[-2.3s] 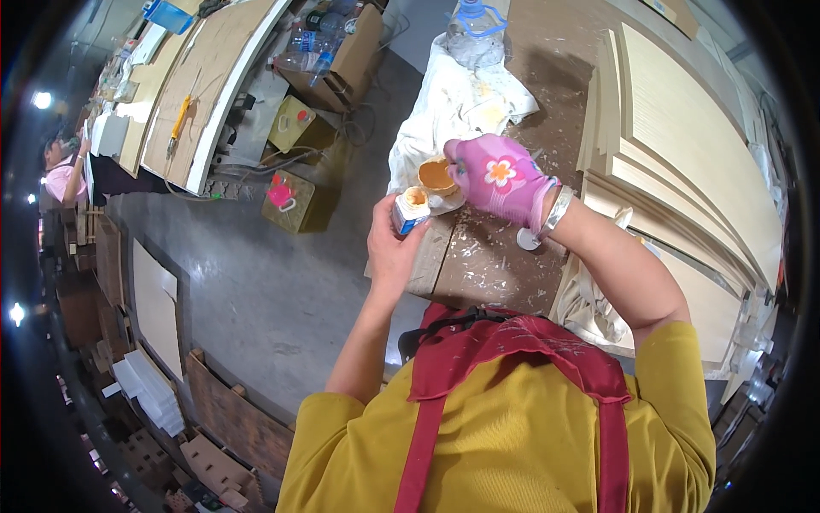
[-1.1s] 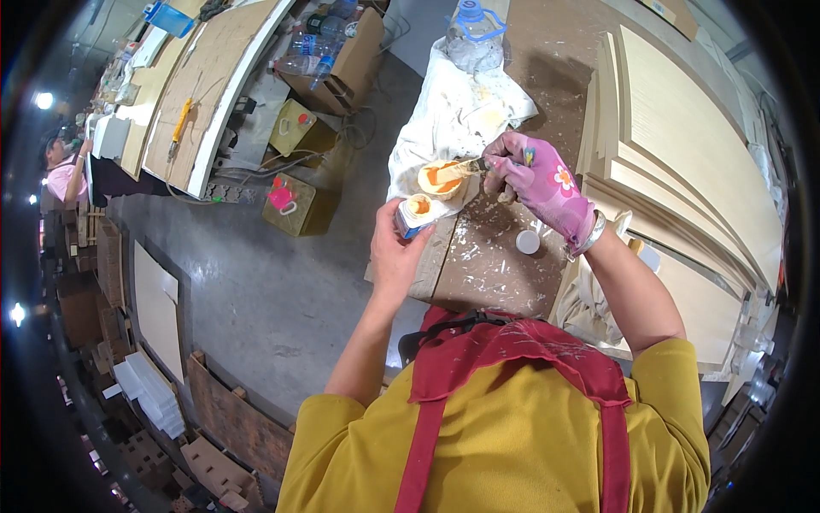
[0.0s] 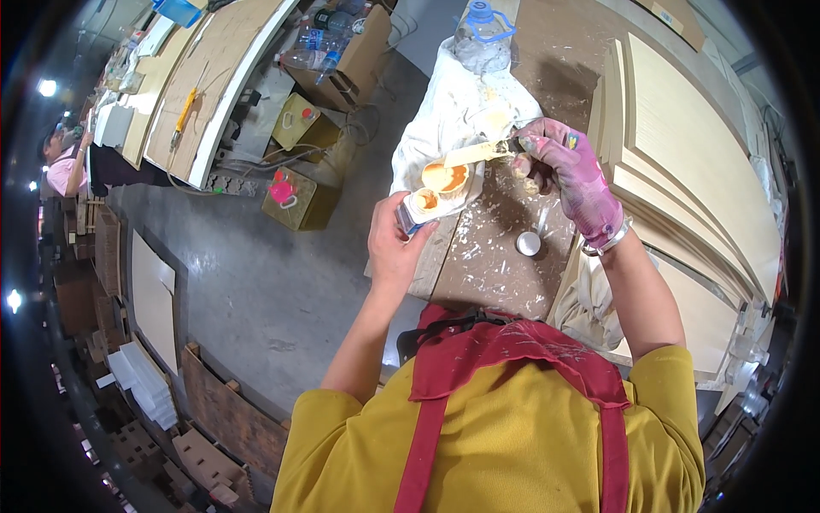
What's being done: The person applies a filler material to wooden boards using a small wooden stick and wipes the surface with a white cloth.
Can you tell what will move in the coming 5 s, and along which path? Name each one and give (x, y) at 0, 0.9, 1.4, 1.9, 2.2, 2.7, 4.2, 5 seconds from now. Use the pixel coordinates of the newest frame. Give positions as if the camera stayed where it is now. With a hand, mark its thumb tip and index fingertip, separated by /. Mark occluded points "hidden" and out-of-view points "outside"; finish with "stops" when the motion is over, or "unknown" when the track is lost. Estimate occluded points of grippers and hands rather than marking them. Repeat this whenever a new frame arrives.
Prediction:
small white bottle with blue label: (416, 212) (459, 219) (489, 233) (491, 234) (500, 237) (488, 229) (447, 236) hidden
flat filler-coated stick: (479, 153) (470, 221) (504, 235) (524, 240) (519, 243) (501, 238) (513, 235) hidden
left hand: (427, 225)/(405, 195) (467, 238)/(449, 204) (494, 249)/(482, 216) (498, 252)/(488, 219) (508, 257)/(497, 222) (495, 246)/(482, 211) (457, 253)/(444, 215) (485, 283)/(486, 233)
right hand: (530, 133)/(521, 145) (500, 234)/(498, 221) (528, 247)/(523, 232) (550, 246)/(557, 240) (541, 263)/(541, 252) (531, 261)/(530, 249) (545, 222)/(542, 228) (553, 312)/(564, 290)

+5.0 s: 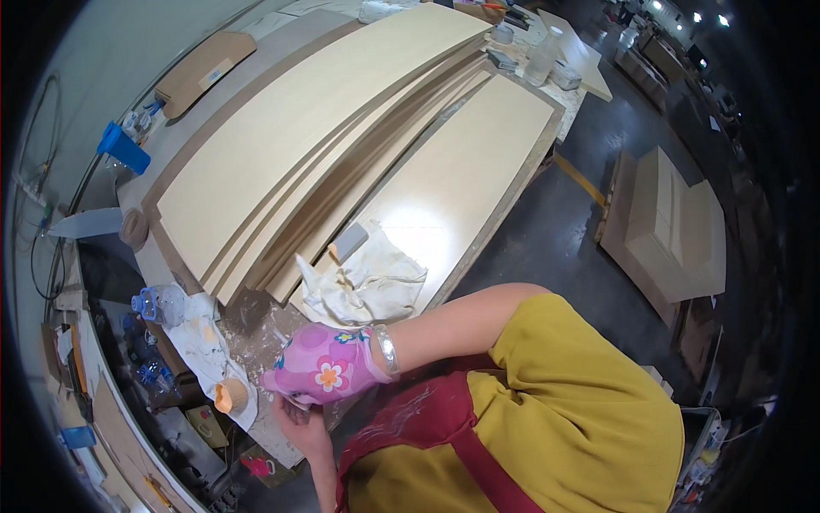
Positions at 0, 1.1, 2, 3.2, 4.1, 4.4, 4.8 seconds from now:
small white bottle with blue label: hidden (474, 178) (524, 140) (518, 119) (509, 114) (515, 114) (513, 103)
flat filler-coated stick: hidden (512, 145) (548, 106) (533, 86) (518, 82) (528, 92) (534, 85)
left hand: (315, 401)/(278, 385) (485, 190)/(466, 163) (536, 149)/(515, 132) (530, 127)/(509, 112) (522, 120)/(502, 110) (524, 120)/(507, 108) (519, 111)/(506, 95)
right hand: (300, 398)/(286, 383) (510, 135)/(507, 137) (551, 99)/(546, 105) (536, 71)/(534, 78) (528, 67)/(522, 72) (536, 78)/(529, 85) (541, 72)/(534, 79)

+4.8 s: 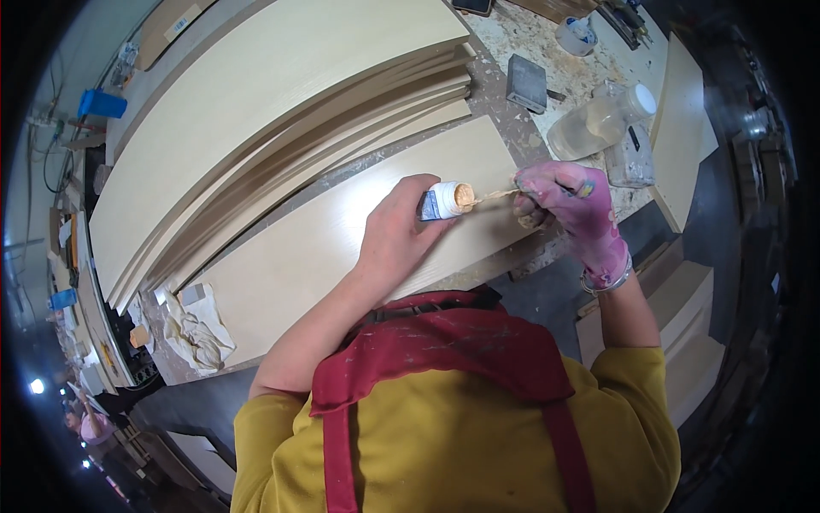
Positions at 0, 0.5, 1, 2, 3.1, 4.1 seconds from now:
small white bottle with blue label: (445, 201) (445, 194) (437, 197) (417, 212) (432, 196) (461, 225)
flat filler-coated stick: (497, 195) (498, 172) (531, 120) (511, 127) (508, 164) (499, 222)
left hand: (448, 220)/(437, 183) (459, 214)/(438, 180) (451, 217)/(429, 184) (428, 229)/(411, 199) (445, 215)/(425, 179) (472, 252)/(455, 207)
right hand: (531, 177)/(514, 178) (544, 154)/(528, 159) (567, 131)/(555, 124) (539, 128)/(531, 125) (560, 157)/(544, 147) (523, 194)/(507, 181)

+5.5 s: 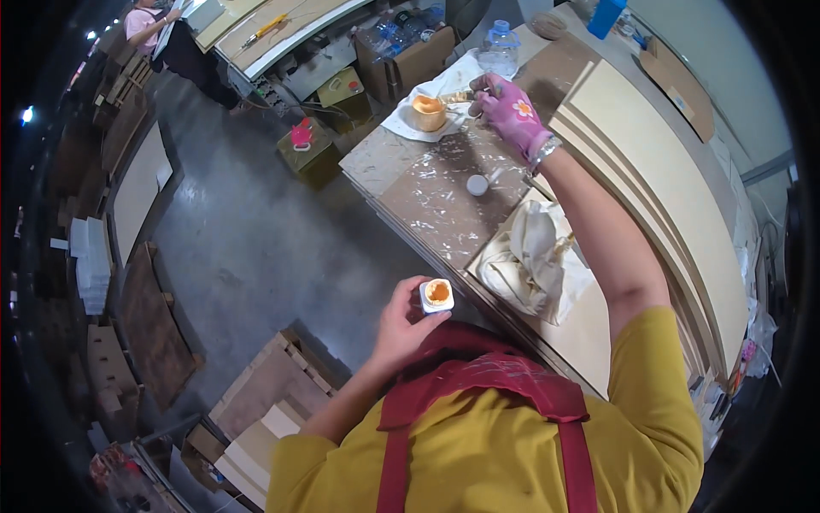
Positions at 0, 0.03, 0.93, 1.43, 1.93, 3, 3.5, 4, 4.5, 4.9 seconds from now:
small white bottle with blue label: (436, 296) (431, 298) (585, 340) (698, 389) (703, 362) (710, 372) (710, 372) (710, 372) (703, 371) (712, 376)
small white bottle cap: (477, 185) (477, 185) (477, 185) hidden hidden (450, 168) (622, 284) (722, 373) stops
left hand: (445, 315)/(429, 280) (440, 315)/(424, 281) (582, 362)/(600, 332) (695, 403)/(701, 385) (699, 374)/(705, 359) (453, 175)/(459, 155) (624, 300)/(632, 275) (717, 377)/(724, 368) (709, 371)/(717, 360) (681, 414)/(682, 411)
right hand: (482, 98)/(475, 97) (474, 96)/(468, 94) (637, 404)/(642, 392) (707, 435)/(720, 437) (699, 441)/(710, 439) unknown

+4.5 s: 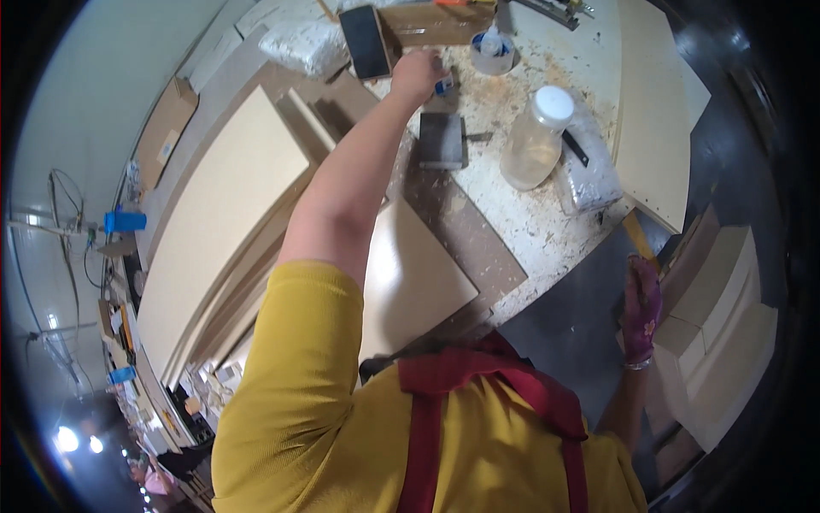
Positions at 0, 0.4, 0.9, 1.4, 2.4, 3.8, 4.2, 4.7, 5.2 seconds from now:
crumpled white cloth: (224, 385) (224, 385) (239, 387) (267, 380) (265, 393) stops
gray sanding block with yellow end: (222, 374) (222, 374) (222, 374) (229, 367) (247, 331) (193, 393) (184, 412) (186, 408) (179, 403)
left hand: (447, 70)/(432, 51) (393, 267)/(387, 262) (249, 404)/(222, 404) (276, 404)/(256, 392) (215, 370)/(203, 364) (188, 421)/(189, 419) (188, 395)/(183, 387) (190, 395)/(188, 391) (176, 400)/(177, 400)
right hand: (632, 277)/(633, 260) (548, 284)/(544, 275) (342, 328)/(333, 310) (239, 364)/(226, 343) (258, 321)/(265, 306) (198, 386)/(201, 368) (186, 406)/(187, 398) (191, 404)/(188, 391) (184, 402)/(178, 388)

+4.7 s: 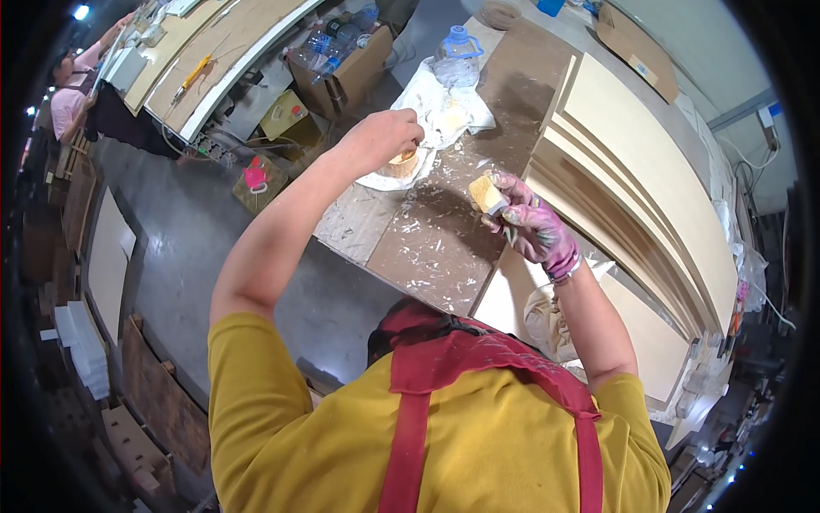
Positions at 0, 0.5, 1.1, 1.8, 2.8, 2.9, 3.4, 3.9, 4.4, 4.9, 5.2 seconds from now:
gray sanding block with yellow end: (488, 196) (452, 154) (418, 140) (440, 147) (441, 144) (443, 146) (431, 131) (439, 141) (439, 137) (432, 131) (447, 137)
left hand: (413, 149)/(414, 141) (384, 116)/(378, 116) (377, 111)/(370, 116) (385, 112)/(376, 112) (390, 118)/(384, 115) (393, 117)/(387, 113) (391, 121)/(386, 117) (396, 119)/(391, 112) (386, 116)/(381, 110) stops
right hand: (510, 211)/(492, 179) (457, 167)/(463, 140) (423, 152)/(427, 124) (443, 160)/(443, 136) (460, 146)/(444, 137) (449, 145)/(441, 134) (434, 137)/(436, 123) (444, 142)/(442, 127) (452, 137)/(446, 127) (436, 136)/(440, 120) (462, 140)/(453, 129)

